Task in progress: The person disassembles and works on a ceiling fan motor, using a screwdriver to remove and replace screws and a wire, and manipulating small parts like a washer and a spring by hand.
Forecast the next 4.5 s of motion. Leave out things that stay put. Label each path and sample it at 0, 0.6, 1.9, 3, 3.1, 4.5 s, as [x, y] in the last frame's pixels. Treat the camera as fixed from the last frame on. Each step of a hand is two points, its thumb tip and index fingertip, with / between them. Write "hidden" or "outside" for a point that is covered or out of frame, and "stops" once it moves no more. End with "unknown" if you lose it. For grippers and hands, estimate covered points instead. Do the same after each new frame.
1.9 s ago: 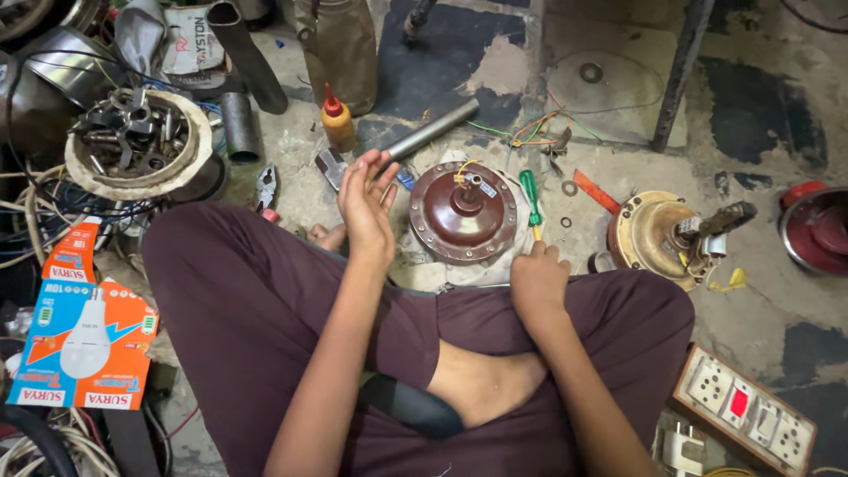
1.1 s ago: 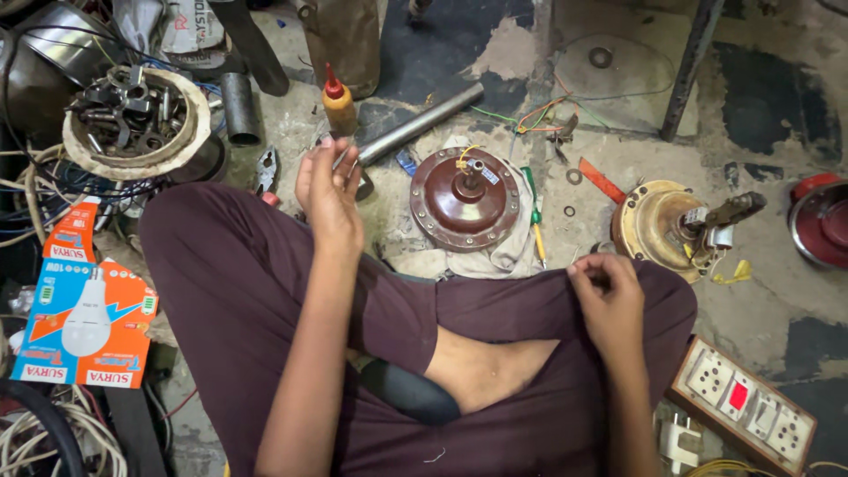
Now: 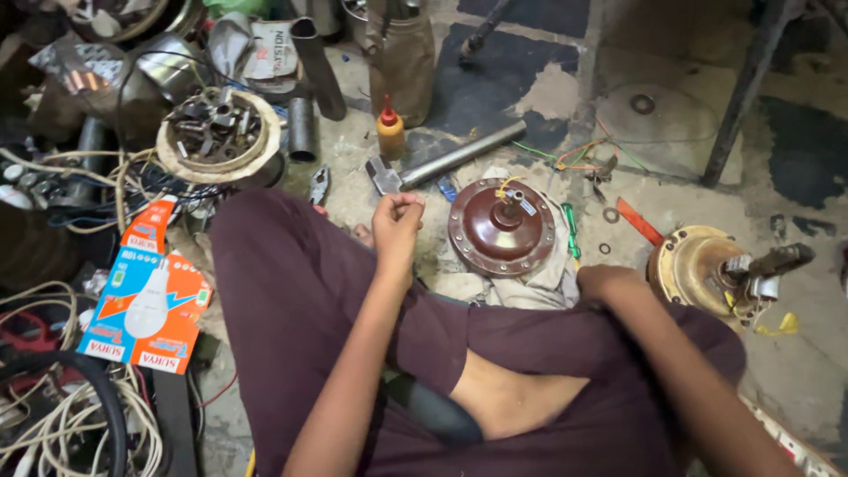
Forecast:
maroon ceiling fan motor: [501, 228] [501, 228] [508, 220] [495, 201] [490, 196] [419, 164]
green-handled screwdriver: [572, 241] [570, 212] hidden [632, 245] [570, 241] [588, 222]
left hand: [417, 202]/[414, 199] [479, 175]/[486, 169] [506, 167]/[500, 169] [474, 164]/[488, 147] [486, 171]/[510, 155] [411, 151]/[432, 136]
right hand: [591, 305]/[593, 290] [563, 222]/[579, 202] [614, 78]/[593, 81] [701, 212]/[684, 215] [593, 200]/[592, 199] [600, 211]/[598, 212]

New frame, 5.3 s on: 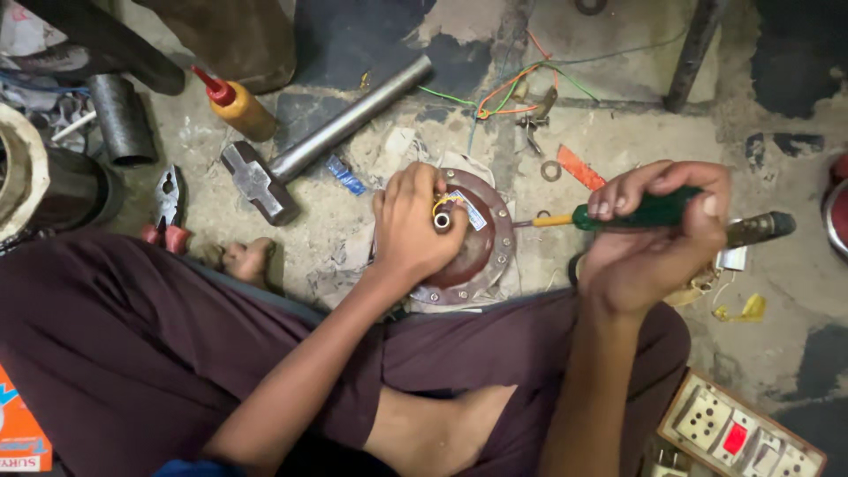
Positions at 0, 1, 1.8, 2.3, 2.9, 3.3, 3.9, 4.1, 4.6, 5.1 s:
green-handled screwdriver: [603, 216] [578, 204] [544, 196] [526, 196] [576, 177] [585, 167] [418, 70] [325, 151] [353, 182] [363, 180]
left hand: [457, 206]/[437, 184] [481, 213]/[441, 173] [478, 217]/[445, 177] [478, 226]/[448, 178] [541, 204]/[559, 186] [564, 217]/[555, 177] [458, 133]/[440, 123] [376, 196]/[364, 189] [383, 215]/[376, 217] [387, 218]/[382, 219]
right hand: [718, 204]/[663, 206] [682, 185]/[635, 188] [607, 160]/[578, 161] [565, 134]/[557, 182] [670, 79]/[607, 66] [595, 129]/[632, 111] [522, 203]/[537, 190] [525, 208]/[534, 199] [528, 220]/[521, 198] [525, 219]/[518, 201]

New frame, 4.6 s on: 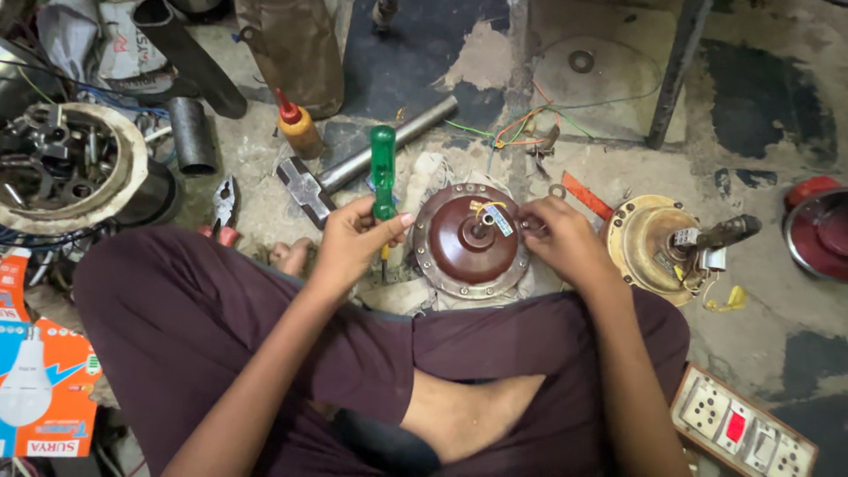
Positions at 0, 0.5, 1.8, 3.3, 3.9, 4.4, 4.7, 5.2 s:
green-handled screwdriver: [383, 192] [392, 190] [387, 188] [402, 199] [405, 202] stops
left hand: [407, 221]/[399, 223] [410, 223]/[405, 224] [405, 218]/[400, 219] [408, 228]/[401, 232] [410, 233]/[402, 236] stops
right hand: [529, 234]/[523, 215] [526, 233]/[521, 217] [527, 228]/[528, 213] [557, 223]/[555, 220] [528, 238]/[529, 228] [543, 236]/[534, 223] [540, 236]/[534, 219] [531, 235]/[526, 218]

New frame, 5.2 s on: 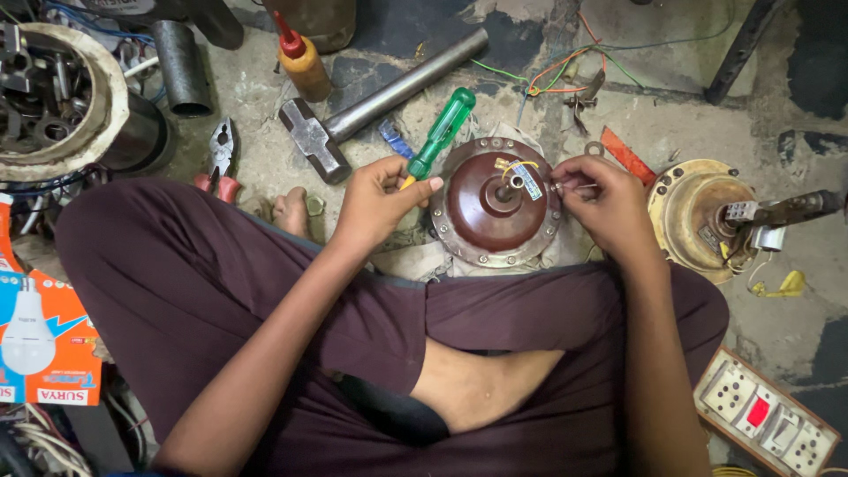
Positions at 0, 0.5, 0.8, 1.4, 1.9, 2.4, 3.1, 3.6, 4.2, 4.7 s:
green-handled screwdriver: [431, 150] [429, 152] [429, 149] [429, 148] [429, 144] [431, 144] [439, 157] [450, 171] [665, 234] [666, 236]
left hand: [434, 183]/[423, 191] [433, 183]/[422, 189] [433, 183]/[422, 186] [433, 184]/[421, 189] [434, 182]/[421, 188] [434, 184]/[420, 191] [439, 190]/[420, 196] [449, 200]/[423, 204] [474, 188]/[467, 181] [475, 194]/[466, 179]
right hand: [562, 193]/[558, 174] [555, 188]/[561, 174] [556, 189]/[554, 172] [553, 185]/[571, 184] [554, 183]/[567, 183] [556, 181]/[566, 186] [550, 191]/[569, 203] [558, 175]/[567, 203] [685, 240]/[746, 231] [674, 241]/[742, 233]

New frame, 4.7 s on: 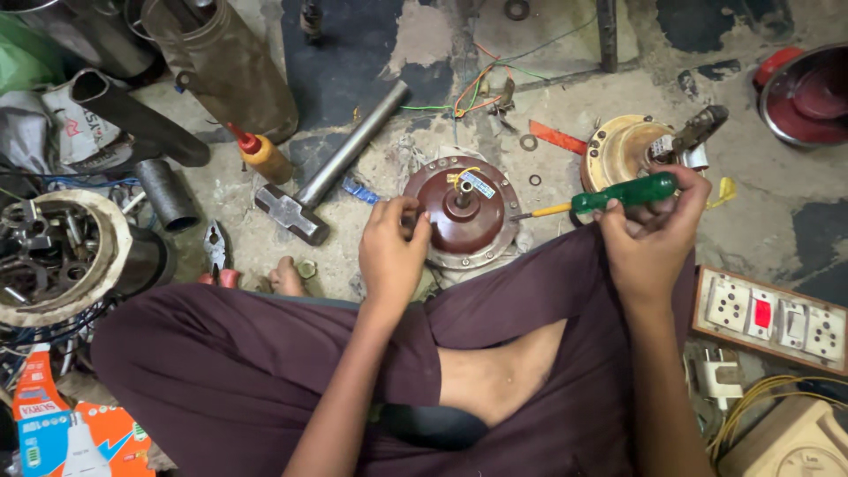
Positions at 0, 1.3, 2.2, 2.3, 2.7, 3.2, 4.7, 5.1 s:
maroon ceiling fan motor: [462, 212] [461, 218] [460, 209] [455, 211] [456, 210] [449, 203] [453, 195] [453, 184]
green-handled screwdriver: [600, 200] [580, 211] [541, 200] [534, 204] [536, 199] [526, 190] [569, 237] [568, 233]
left hand: [426, 216]/[414, 205] [451, 237]/[409, 191] [475, 203]/[415, 165] [472, 204]/[418, 169] [474, 205]/[421, 167] [470, 205]/[419, 170] [489, 211]/[438, 176] [492, 201]/[436, 174]
right hand: [609, 202]/[659, 178] [584, 213]/[624, 174] [584, 159]/[562, 178] [600, 155]/[571, 185] [583, 175]/[552, 180] [606, 156]/[560, 201] [555, 245]/[553, 236] [562, 247]/[550, 241]

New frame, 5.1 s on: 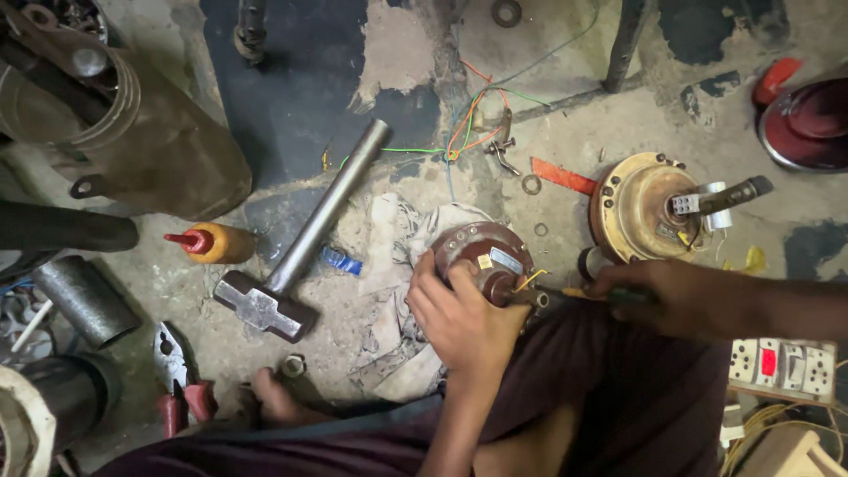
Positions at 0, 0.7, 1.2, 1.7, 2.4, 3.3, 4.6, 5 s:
maroon ceiling fan motor: [485, 272] [503, 304] [471, 317] [476, 315] [475, 313] [488, 339] stops
green-handled screwdriver: [613, 295] [647, 300] [568, 303] [553, 260] hidden outside [567, 416] [632, 193]
left hand: [529, 280]/[463, 263] [527, 298]/[449, 260] [489, 316]/[408, 315] [507, 298]/[423, 258] [489, 288]/[429, 261] outside [500, 448]/[524, 412] [463, 187]/[502, 209]
right hand: [610, 314]/[592, 303] [624, 269]/[637, 248] [658, 228]/[589, 231] [636, 208]/[582, 221] [441, 229]/[449, 238] outside [626, 397]/[585, 375] [829, 86]/[723, 136]

